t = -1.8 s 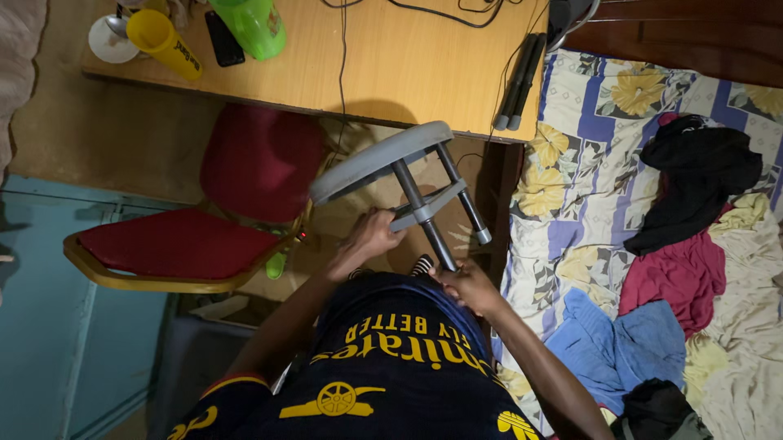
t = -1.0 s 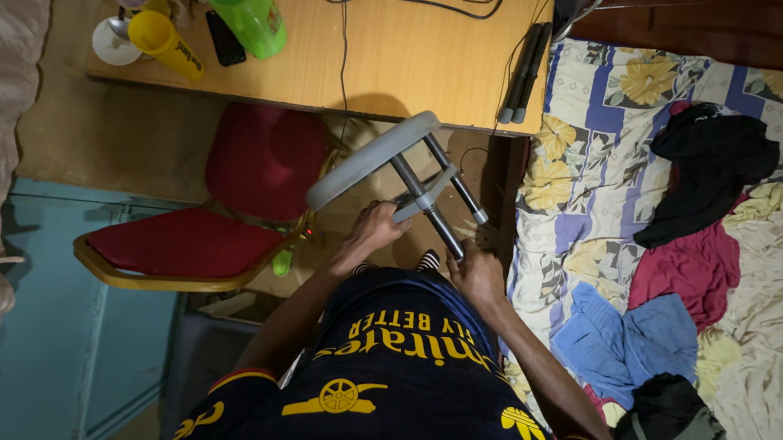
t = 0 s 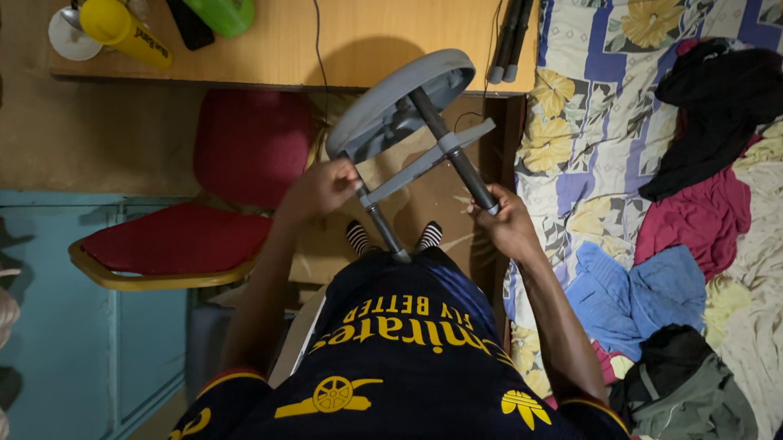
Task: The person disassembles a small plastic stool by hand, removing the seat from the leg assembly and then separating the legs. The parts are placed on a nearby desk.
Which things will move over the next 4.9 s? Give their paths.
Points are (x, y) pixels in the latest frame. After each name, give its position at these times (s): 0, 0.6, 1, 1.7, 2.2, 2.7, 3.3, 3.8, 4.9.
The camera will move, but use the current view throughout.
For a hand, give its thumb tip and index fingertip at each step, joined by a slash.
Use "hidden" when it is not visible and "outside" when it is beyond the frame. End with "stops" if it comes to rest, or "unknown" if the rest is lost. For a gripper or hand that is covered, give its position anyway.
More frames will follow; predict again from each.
grey plastic stool with round seat: (399, 105) (405, 110) (406, 106) (392, 110) (363, 141) (356, 162) (359, 151) (361, 141) (343, 160)
black stool leg with grey foot cap: (451, 149) (451, 160) (449, 171) (471, 102) (425, 179) (432, 180) (439, 171) (443, 176) (427, 190)
left hand: (364, 187)/(353, 185) (434, 184)/(410, 195) (426, 187)/(413, 184) (442, 139)/(430, 141) (400, 201)/(384, 182) (396, 189)/(391, 219) (412, 188)/(388, 218) (414, 198)/(406, 198) (402, 209)/(396, 207)
right hand: (470, 210)/(473, 200) (468, 231)/(471, 230) (470, 241)/(473, 220) (403, 241)/(406, 231) (444, 245)/(443, 235) (470, 233)/(462, 230) (469, 226)/(481, 218) (460, 239)/(470, 242) (451, 218)/(447, 235)

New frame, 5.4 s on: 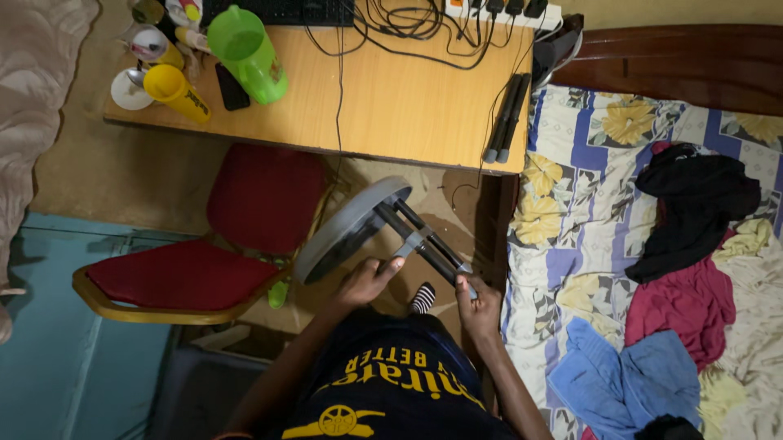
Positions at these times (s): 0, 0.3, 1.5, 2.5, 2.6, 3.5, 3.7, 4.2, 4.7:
grey plastic stool with round seat: (351, 229) (355, 204) (497, 190) (500, 180) (499, 182) (461, 175) (467, 175) (458, 178) (467, 179)
black stool leg with grey foot cap: (425, 248) (422, 245) (434, 203) (441, 211) (439, 216) (415, 233) (416, 219) (412, 230) (419, 231)
left hand: (400, 260)/(381, 280) (395, 270)/(372, 274) (412, 232)/(396, 238) (396, 228)/(390, 223) (400, 237)/(391, 234) (395, 277)/(383, 281) (380, 248)/(369, 237) (395, 265)/(383, 269) (396, 273)/(390, 273)
right hand: (461, 275)/(459, 281) (445, 289)/(450, 248) (442, 231)/(450, 231) (445, 230)/(451, 238) (443, 231)/(451, 240) (421, 239)/(421, 239) (420, 231)/(425, 245) (418, 235)/(422, 242) (424, 236)/(426, 236)

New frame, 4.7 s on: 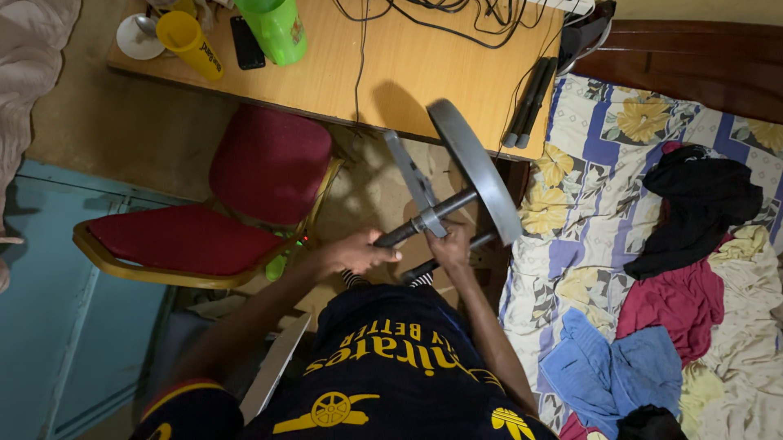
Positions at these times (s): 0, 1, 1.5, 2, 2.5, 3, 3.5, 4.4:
grey plastic stool with round seat: (475, 171) (471, 162) (471, 164) (479, 164) (455, 161) (418, 197) (393, 186) (371, 187)
black stool leg with grey foot cap: (423, 220) (420, 212) (424, 207) (425, 204) (448, 216) (454, 234) (473, 215) (449, 230)
left hand: (398, 260)/(392, 260) (404, 242)/(390, 241) (387, 245)/(379, 238) (396, 238)/(383, 231) (410, 226)/(410, 210) (414, 240)/(400, 238) (433, 232)/(421, 235) (413, 247)/(408, 241)
right hand: (427, 226)/(429, 226) (429, 222)/(432, 219) (430, 222)/(434, 219) (432, 220)/(437, 211) (453, 221)/(459, 216) (451, 238)/(453, 227) (526, 213)/(491, 224) (487, 264)/(480, 285)

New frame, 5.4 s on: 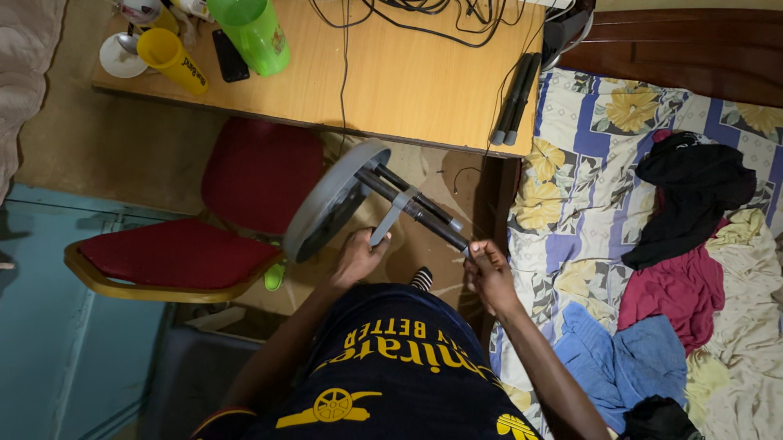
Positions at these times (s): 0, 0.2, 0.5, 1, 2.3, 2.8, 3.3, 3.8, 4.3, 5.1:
grey plastic stool with round seat: (336, 200) (338, 198) (334, 197) (341, 192) (348, 191) (348, 195) (349, 198) (354, 196) (350, 196) (351, 188)
right hand: (475, 245)/(469, 252) (468, 255)/(476, 245) (479, 244)/(478, 237) (470, 251)/(476, 240) (477, 247)/(480, 235) (478, 244)/(469, 245) (469, 250)/(475, 229) (466, 259)/(465, 234) (472, 246)/(472, 236) (485, 243)/(474, 238)

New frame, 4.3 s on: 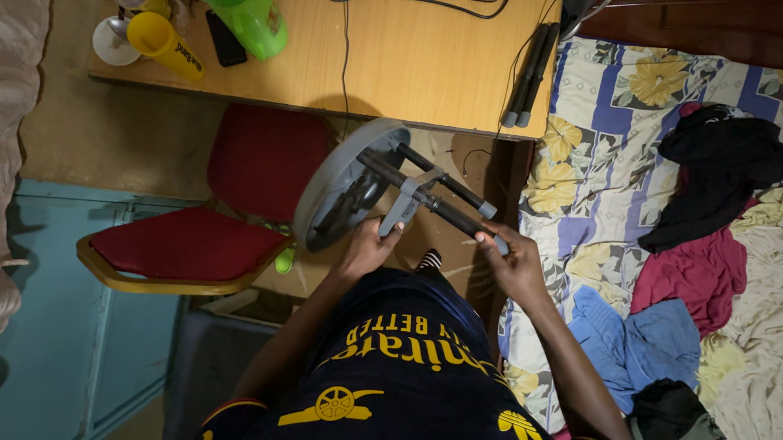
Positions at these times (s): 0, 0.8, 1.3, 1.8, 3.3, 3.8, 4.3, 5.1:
grey plastic stool with round seat: (351, 185) (353, 176) (379, 173) (390, 176) (382, 172) (377, 174) (381, 178) (393, 214)
black stool leg with grey foot cap: (432, 202) (434, 198) (433, 198) (431, 212) (454, 214) (456, 209) (456, 211) (464, 204)
left hand: (402, 225)/(397, 234) (407, 222)/(401, 230) (402, 224)/(399, 229) (400, 236)/(386, 249) (409, 235)/(404, 238) (410, 231)/(406, 230) (414, 231)/(407, 229) (418, 209)/(415, 181)
right hand: (480, 237)/(481, 225) (494, 233)/(482, 227) (495, 246)/(496, 219) (477, 259)/(484, 234) (506, 252)/(505, 241) (507, 252)/(511, 237) (503, 259)/(507, 240) (521, 247)/(510, 238)

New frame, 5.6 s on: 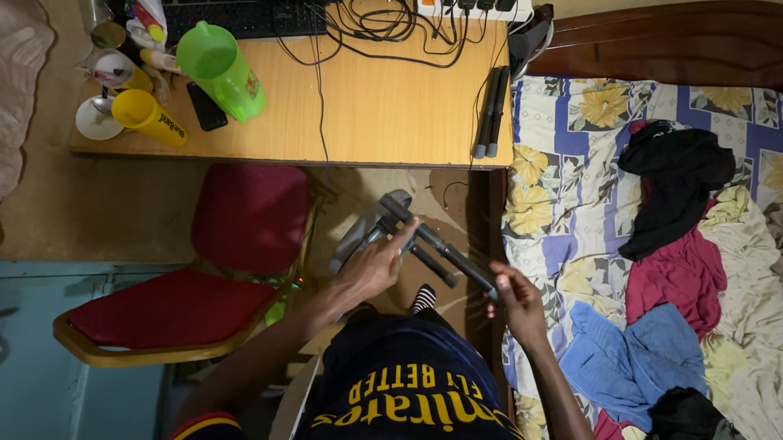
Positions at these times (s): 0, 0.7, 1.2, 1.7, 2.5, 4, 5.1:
grey plastic stool with round seat: (369, 232) (365, 228) (356, 213) (361, 218) (364, 226) (347, 234) (360, 250)
left hand: (398, 257)/(408, 215) (388, 260)/(403, 217) (384, 255)/(405, 222) (382, 257)/(398, 219) (383, 257)/(399, 222) (369, 252)/(379, 214) (369, 243)/(373, 208)
right hand: (499, 279)/(492, 268) (483, 292)/(488, 275) (491, 283)/(488, 268) (494, 275)/(485, 264) (492, 285)/(492, 265) (480, 277)/(483, 270) (489, 273)/(491, 254)

